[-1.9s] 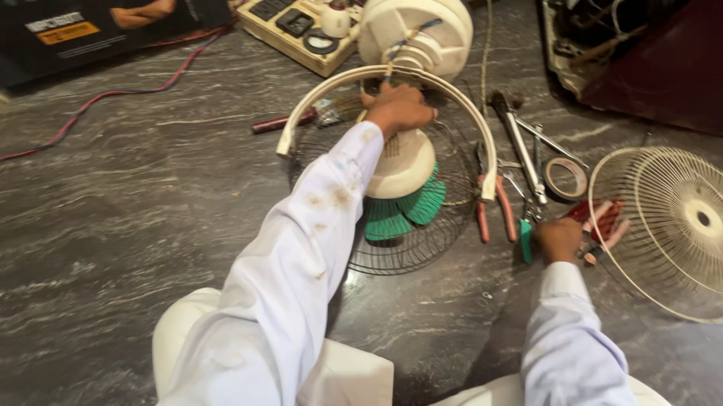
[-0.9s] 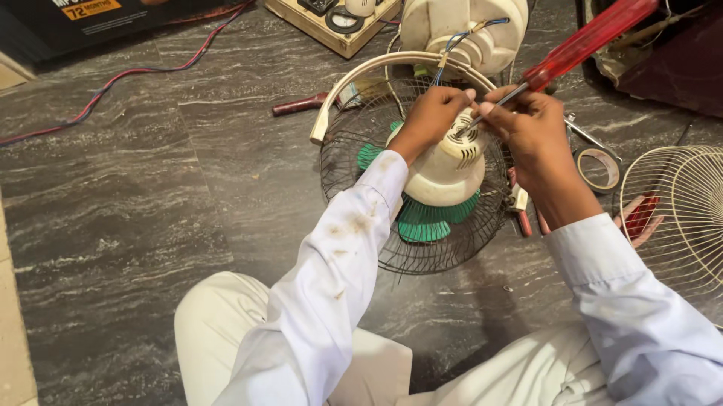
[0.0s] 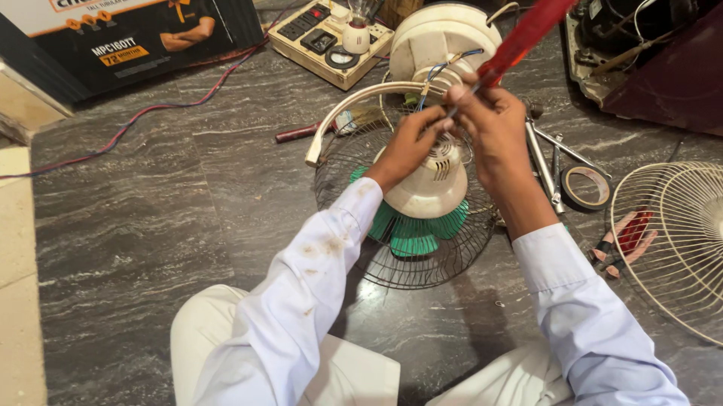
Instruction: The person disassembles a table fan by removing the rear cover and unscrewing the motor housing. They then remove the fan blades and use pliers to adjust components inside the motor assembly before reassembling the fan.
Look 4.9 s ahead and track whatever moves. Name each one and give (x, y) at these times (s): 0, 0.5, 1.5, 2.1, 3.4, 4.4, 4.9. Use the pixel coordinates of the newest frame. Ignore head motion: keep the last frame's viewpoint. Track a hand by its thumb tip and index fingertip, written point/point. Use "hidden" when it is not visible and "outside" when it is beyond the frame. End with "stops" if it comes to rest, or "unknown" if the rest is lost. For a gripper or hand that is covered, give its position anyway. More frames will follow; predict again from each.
red-handled screwdriver: (503, 59) (527, 83) (482, 123) (437, 146) (444, 146) (452, 148) (448, 165)
left hand: (448, 125)/(450, 126) (488, 114)/(481, 95) (469, 97)/(435, 81) (429, 66)/(434, 71) (448, 64)/(453, 67) (434, 69)/(441, 86) (415, 73)/(420, 85)
right hand: (459, 90)/(462, 76) (507, 68)/(506, 53) (508, 121)/(508, 113) (432, 161)/(443, 155) (442, 168)/(463, 157) (450, 168)/(470, 156) (446, 201)/(464, 180)

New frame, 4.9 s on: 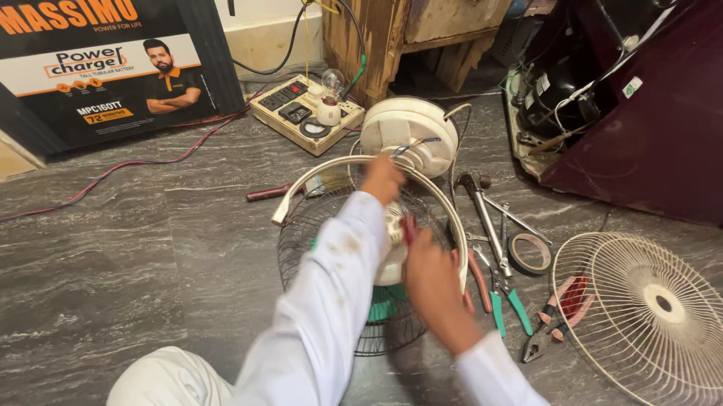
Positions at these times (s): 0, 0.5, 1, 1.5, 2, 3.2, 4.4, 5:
red-handled screwdriver: (409, 228) (434, 234) (459, 211) (456, 200) (473, 188) (426, 208) (499, 224) (497, 227)
left hand: (381, 144)/(386, 154) (360, 86)/(360, 92) (458, 154)/(472, 151) (443, 191)/(440, 195) (419, 166)/(421, 156) (402, 180)/(392, 184) (451, 223)/(442, 217) (451, 227)/(436, 224)
right hand: (407, 262)/(423, 242) (430, 253)/(444, 246) (434, 220)/(440, 223) (433, 215)/(439, 215) (474, 198)/(473, 183) (435, 213)/(426, 203) (594, 205)/(571, 223) (592, 194)/(573, 221)

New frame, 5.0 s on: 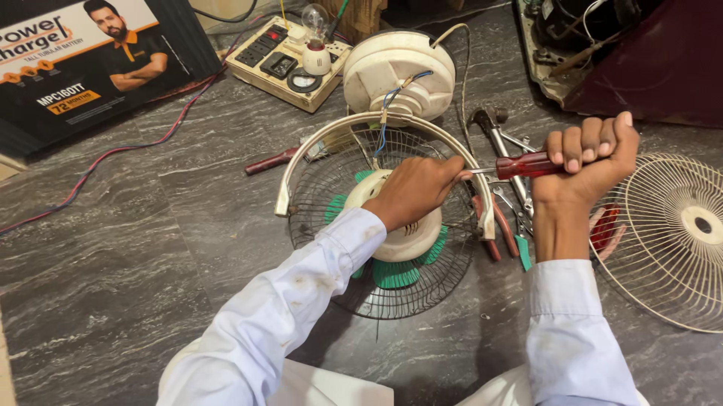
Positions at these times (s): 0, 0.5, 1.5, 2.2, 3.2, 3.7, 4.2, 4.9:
red-handled screwdriver: (520, 167) (508, 167) (436, 173) (435, 177) (495, 127) (456, 93) (444, 110) (433, 115)
cream table fan with green blades: (395, 218) (396, 217) (401, 201) (398, 204) (402, 211) stops
left hand: (469, 174)/(452, 172) (463, 172)/(443, 170) (371, 87)/(383, 99) (362, 95)/(380, 109) (428, 109)/(439, 94) (457, 119)/(453, 126) (457, 118)/(456, 124) (460, 126)/(451, 131)
right hand: (629, 117)/(607, 151) (615, 125)/(594, 157) (443, 196)/(446, 186) (449, 175)/(432, 190) (508, 129)/(518, 113) (455, 36)/(479, 29) (443, 23)/(465, 31) outside/(443, 46)

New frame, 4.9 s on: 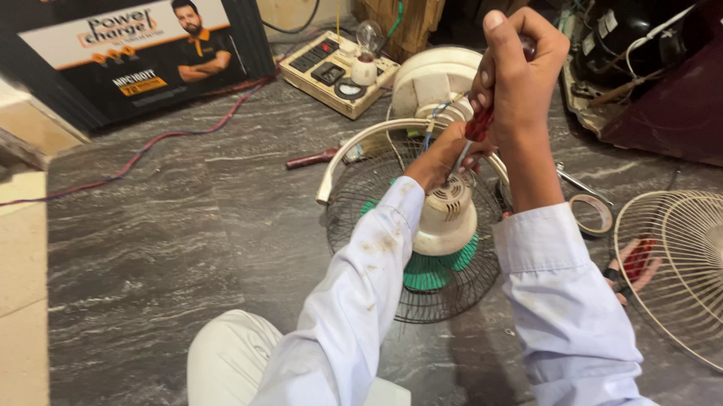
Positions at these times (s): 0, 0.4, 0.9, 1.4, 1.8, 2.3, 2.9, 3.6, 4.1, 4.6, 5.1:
red-handled screwdriver: (480, 122) (478, 126) (484, 133) (485, 113) (476, 124) (477, 116) (457, 124) (469, 124) (485, 127) (490, 131) (495, 125)
left hand: (497, 144)/(487, 148) (494, 138)/(485, 151) (483, 124)/(485, 152) (458, 123)/(474, 155) (476, 134)/(464, 168) (467, 140)/(463, 146) (471, 144)/(462, 131) (485, 152)/(468, 164) (492, 151)/(476, 156) (503, 157)/(485, 160) (479, 155)/(482, 153)
right hand: (493, 14)/(498, 59) (497, 15)/(495, 64) (514, 31)/(523, 79) (496, 26)/(486, 55) (514, 20)/(507, 41) (479, 47)/(496, 23) (434, 63)/(450, 72) (471, 108)/(468, 106) (483, 116)/(486, 93) (498, 107)/(509, 101) (503, 100)/(508, 91)

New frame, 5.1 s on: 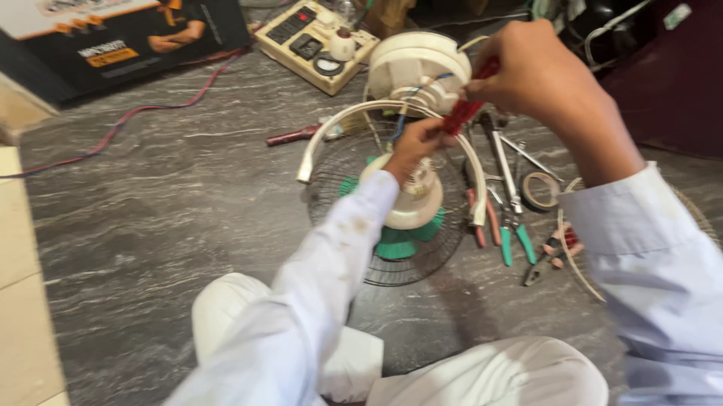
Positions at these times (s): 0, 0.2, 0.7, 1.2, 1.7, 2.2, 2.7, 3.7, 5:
red-handled screwdriver: (461, 113) (462, 118) (449, 112) (442, 111) (448, 111) (450, 114) (440, 117) (445, 116) (519, 218)
left hand: (449, 136)/(452, 133) (435, 129)/(440, 138) (434, 130)/(433, 142) (435, 126)/(437, 138) (435, 124)/(437, 136) (436, 124)/(437, 137) (434, 123)/(436, 132) (434, 119)/(439, 133) (426, 98)/(433, 114)
right hand: (468, 91)/(473, 82) (465, 95)/(474, 84) (448, 83)/(466, 74) (442, 75)/(463, 69) (451, 90)/(459, 79) (450, 97)/(462, 81) (438, 94)/(460, 91) (445, 104)/(455, 98) (418, 163)/(423, 154)

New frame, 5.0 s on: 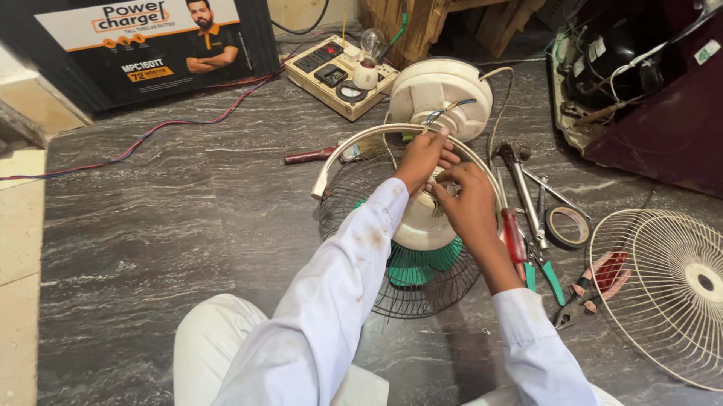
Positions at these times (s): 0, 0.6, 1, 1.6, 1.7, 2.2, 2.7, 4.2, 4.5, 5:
right hand: (435, 189)/(441, 180) (434, 186)/(443, 179) (430, 189)/(442, 178) (438, 183)/(432, 172) (442, 184)/(434, 163) (434, 183)/(437, 162) (438, 183)/(426, 168) (432, 182)/(441, 179) (430, 186)/(437, 163) (433, 188)/(435, 156)

